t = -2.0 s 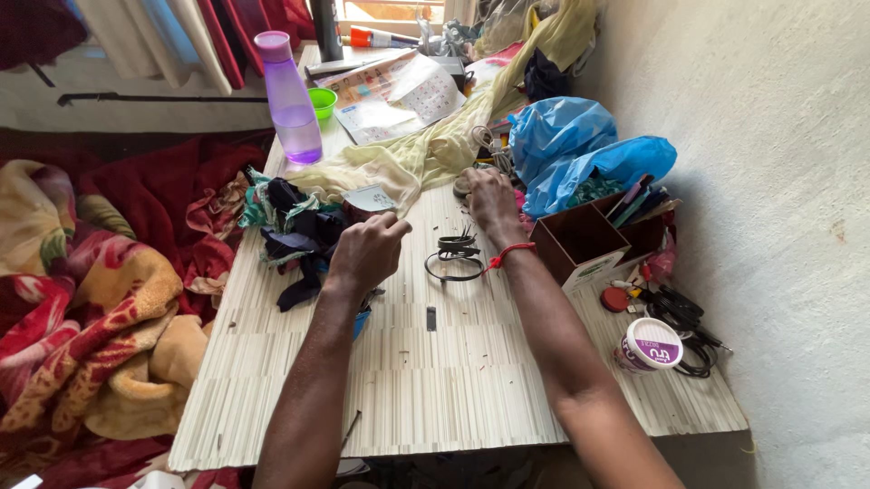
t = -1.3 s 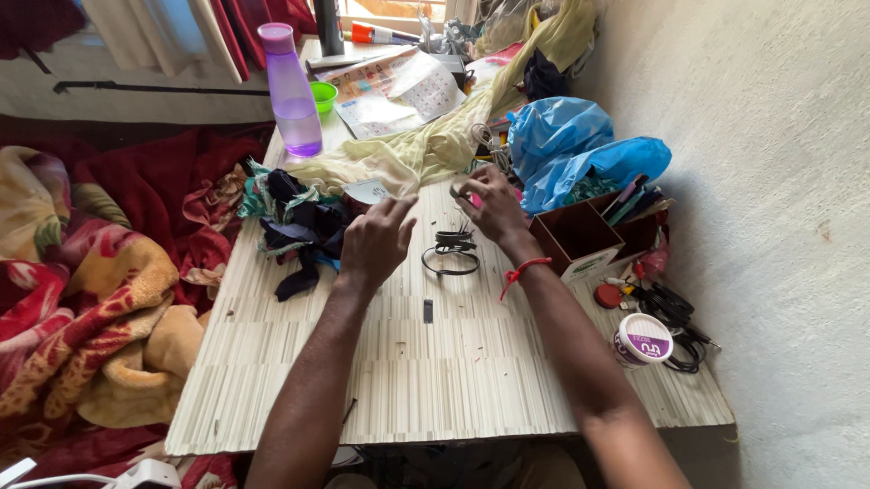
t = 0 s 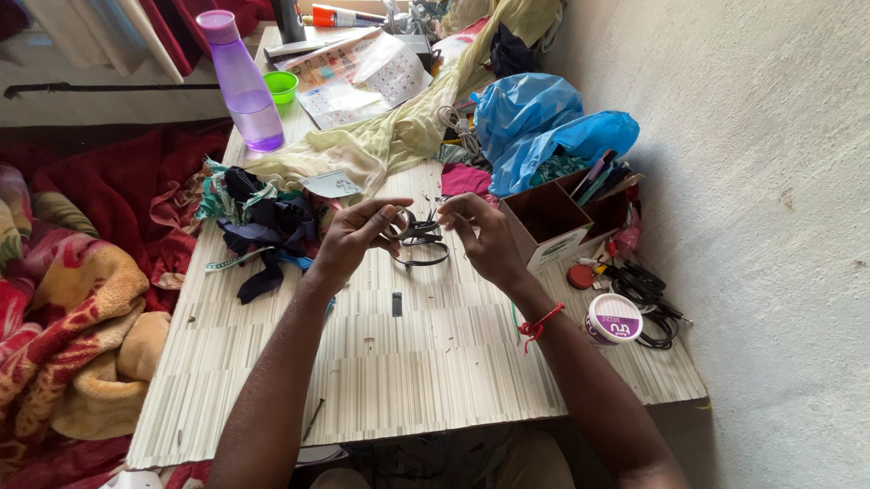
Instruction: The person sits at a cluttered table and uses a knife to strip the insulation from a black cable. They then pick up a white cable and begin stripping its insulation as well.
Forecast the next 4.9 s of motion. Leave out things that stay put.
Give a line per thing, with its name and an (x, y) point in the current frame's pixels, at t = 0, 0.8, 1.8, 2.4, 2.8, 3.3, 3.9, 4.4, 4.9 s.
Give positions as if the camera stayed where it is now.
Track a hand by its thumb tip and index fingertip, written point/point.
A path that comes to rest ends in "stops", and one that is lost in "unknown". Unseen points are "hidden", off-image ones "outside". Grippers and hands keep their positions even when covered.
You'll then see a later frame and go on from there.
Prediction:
black electrical tape roll: (398, 223) (406, 229) (410, 231) (414, 247) (400, 273) (405, 259) (382, 230) (370, 211) (400, 237)
left hand: (389, 210)/(408, 204) (398, 217)/(415, 209) (402, 220)/(418, 212) (408, 235)/(422, 232) (406, 275)/(416, 259) (405, 256)/(396, 253) (381, 220)/(393, 212) (369, 203)/(377, 184) (407, 234)/(420, 218)
right hand: (450, 216)/(442, 211) (428, 235)/(427, 227) (426, 235)/(426, 222) (442, 227)/(443, 223) (438, 230)/(437, 227) (447, 221)/(444, 219) (437, 227)/(437, 222) (435, 243)/(438, 198) (415, 260)/(415, 207)

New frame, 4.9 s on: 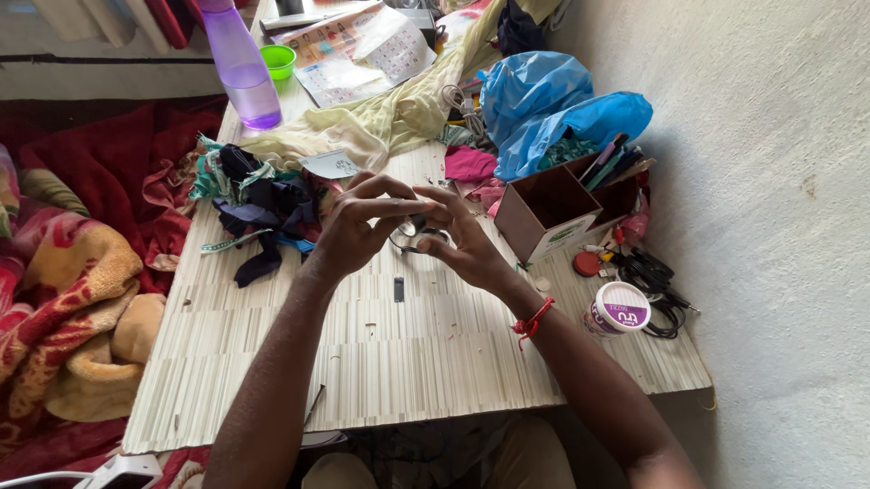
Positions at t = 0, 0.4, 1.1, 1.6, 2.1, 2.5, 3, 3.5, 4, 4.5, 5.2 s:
black electrical tape roll: (405, 221) (407, 213) (395, 206) (397, 205) (413, 191) (436, 179) (437, 177) (435, 179) stops
blue-handled wire cutters: (323, 292) (323, 292) (323, 292) (323, 292) (323, 292) (318, 290) (340, 282) (341, 194) (323, 216) (344, 207) (341, 185)
left hand: (413, 218)/(427, 203) (403, 207)/(417, 187) (391, 194)/(395, 181) (391, 194)/(387, 180) (373, 225)/(356, 209) (338, 278)/(325, 251) (352, 265)/(346, 242) (320, 173)/(345, 164) (289, 155)/(324, 190) (346, 179)/(343, 183) (362, 178)/(322, 147)
right hand: (420, 246)/(420, 191) (424, 236)/(429, 212) (426, 238)/(416, 216) (427, 240)/(416, 216) (438, 228)/(427, 175) (453, 214)/(445, 162) (451, 215)/(446, 161) (450, 216)/(445, 163) stops

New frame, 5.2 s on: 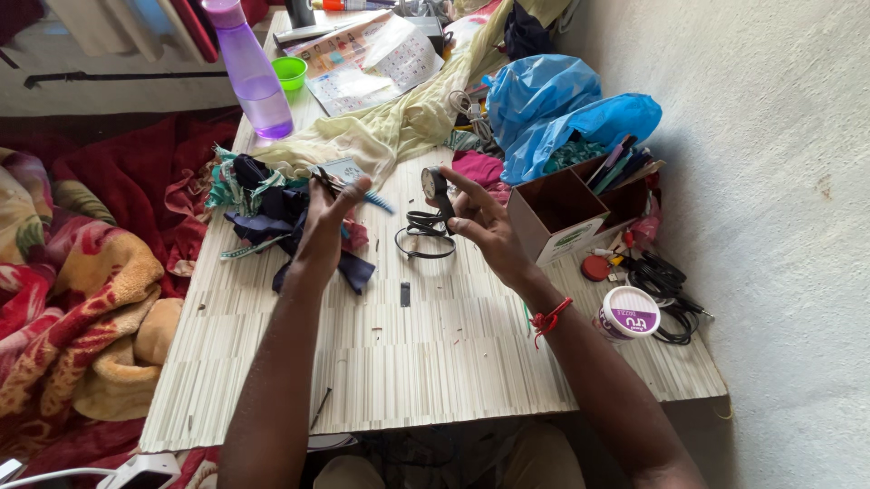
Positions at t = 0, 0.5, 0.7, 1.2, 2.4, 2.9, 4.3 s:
black electrical tape roll: (434, 183) (440, 177) (445, 172) (424, 189) (408, 207) (408, 209) (402, 216)
blue-handled wire cutters: (345, 190) (361, 187) (391, 203) (397, 238) (398, 245) stops
left hand: (366, 183)/(329, 153) (383, 211)/(373, 160) (398, 220)/(399, 176) (398, 257)/(420, 237) (393, 269)/(419, 245) (394, 267)/(416, 259) (402, 269)/(414, 259)
right hand: (450, 224)/(447, 170) (453, 223)/(454, 166) (457, 220)/(458, 163) (445, 238)/(434, 181) (436, 252)/(416, 201) (435, 251)/(417, 201) (428, 262)/(408, 204)

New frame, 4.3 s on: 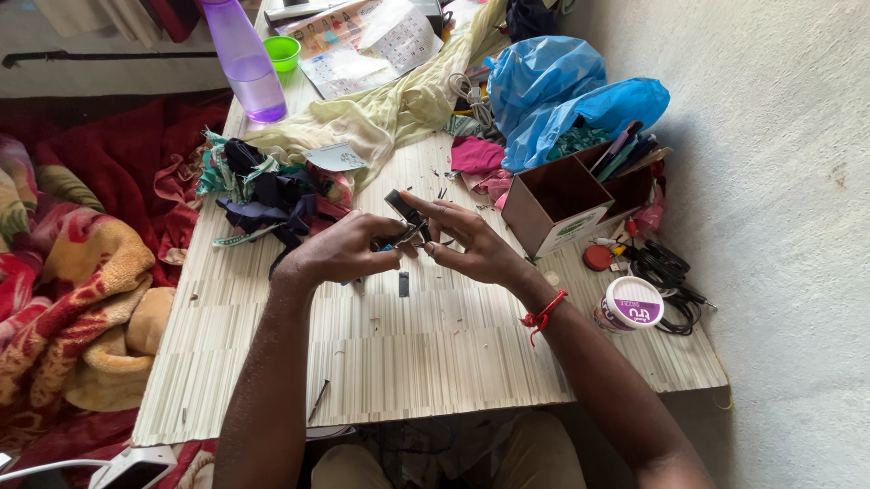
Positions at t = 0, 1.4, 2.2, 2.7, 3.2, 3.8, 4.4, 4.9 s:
black electrical tape roll: (401, 205) (398, 211) (386, 251) stops
blue-handled wire cutters: (397, 240) (388, 244) (327, 280) (337, 291) stops
flat black cable: (427, 234) (427, 234) (427, 234) (427, 234) (427, 234) (428, 223) (435, 217) (434, 192)
short strip of black tape: hidden hidden (428, 239) (421, 220) (407, 232) (384, 223) (386, 223) hidden
left hand: (400, 260)/(413, 249) (389, 265)/(407, 246) (361, 266)/(367, 233) (416, 227)/(409, 180) (405, 222)/(409, 200) (384, 214)/(373, 186) (392, 205)/(373, 166) (410, 193)/(410, 173)
right hand: (428, 252)/(407, 192) (431, 259)/(406, 197) (432, 254)/(418, 181) (427, 241)/(443, 153) (418, 240)/(442, 155) (424, 253)/(424, 197) (436, 239)/(429, 202) (463, 186)/(462, 161)

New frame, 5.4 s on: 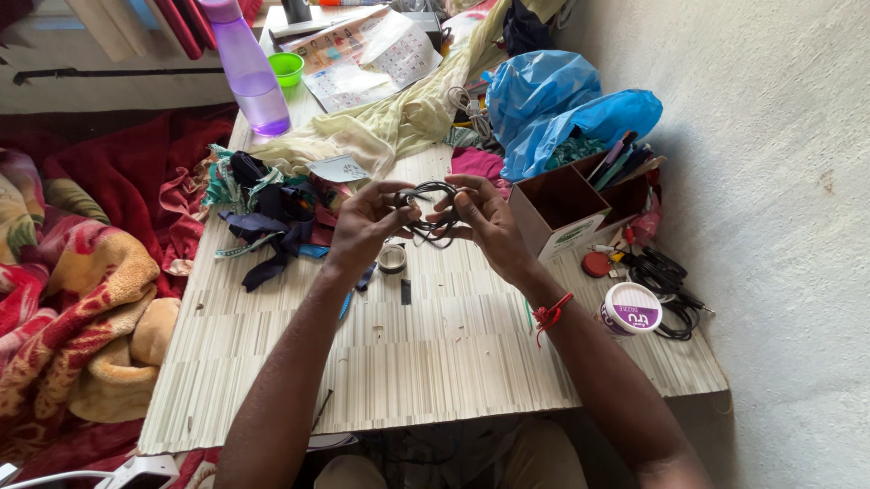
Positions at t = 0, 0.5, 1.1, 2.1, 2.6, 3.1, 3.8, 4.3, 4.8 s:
flat black cable: (431, 212) (408, 213) (437, 202) (430, 192) (403, 184) (361, 143) (453, 221) (433, 234) (443, 218)
left hand: (410, 208)/(411, 189) (394, 197)/(392, 180) (403, 200)/(403, 182) (395, 197)/(417, 208) (264, 166)/(270, 168) (158, 187)/(158, 181) (417, 213)/(426, 240) (390, 190)/(408, 168) (411, 204)/(425, 177)
right hand: (462, 197)/(448, 181) (455, 202)/(453, 186) (505, 170)/(495, 172) (436, 222)/(446, 176) (472, 188)/(482, 180) (519, 162)/(542, 118) (479, 190)/(465, 187) (427, 214)/(433, 205) (415, 236)/(414, 246)

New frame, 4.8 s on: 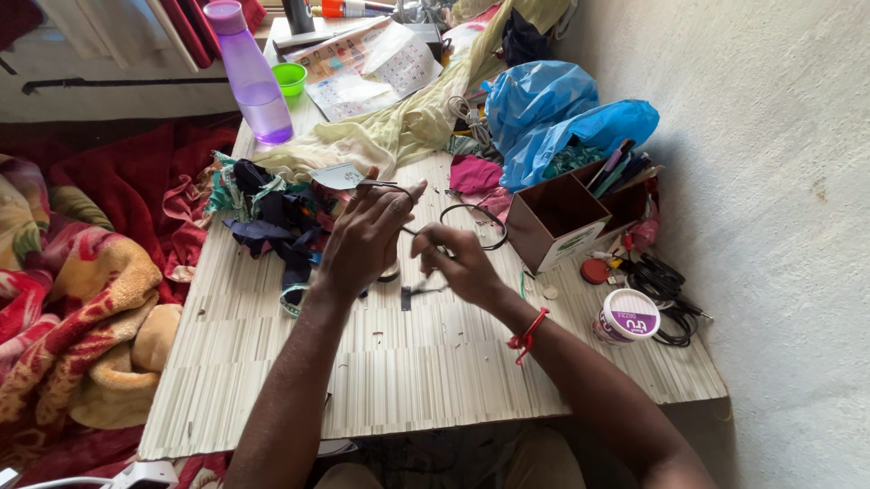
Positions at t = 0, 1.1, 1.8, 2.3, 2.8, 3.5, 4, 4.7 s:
flat black cable: (442, 225) (455, 152) (420, 230) (411, 229) (394, 194) (409, 237) (422, 237) (412, 190)
left hand: (411, 212)/(425, 185) (393, 202)/(370, 222) (405, 211)/(394, 249) (343, 180)/(369, 190) (321, 186)/(343, 203) (381, 203)/(394, 196) (369, 213)/(399, 177) (393, 213)/(376, 218)
right hand: (416, 243)/(414, 254) (582, 169)/(495, 134) (435, 218)/(427, 206) (417, 248)/(398, 240) (447, 208)/(437, 187) (425, 258)/(422, 273) (458, 284)/(428, 268) (523, 173)/(490, 148)

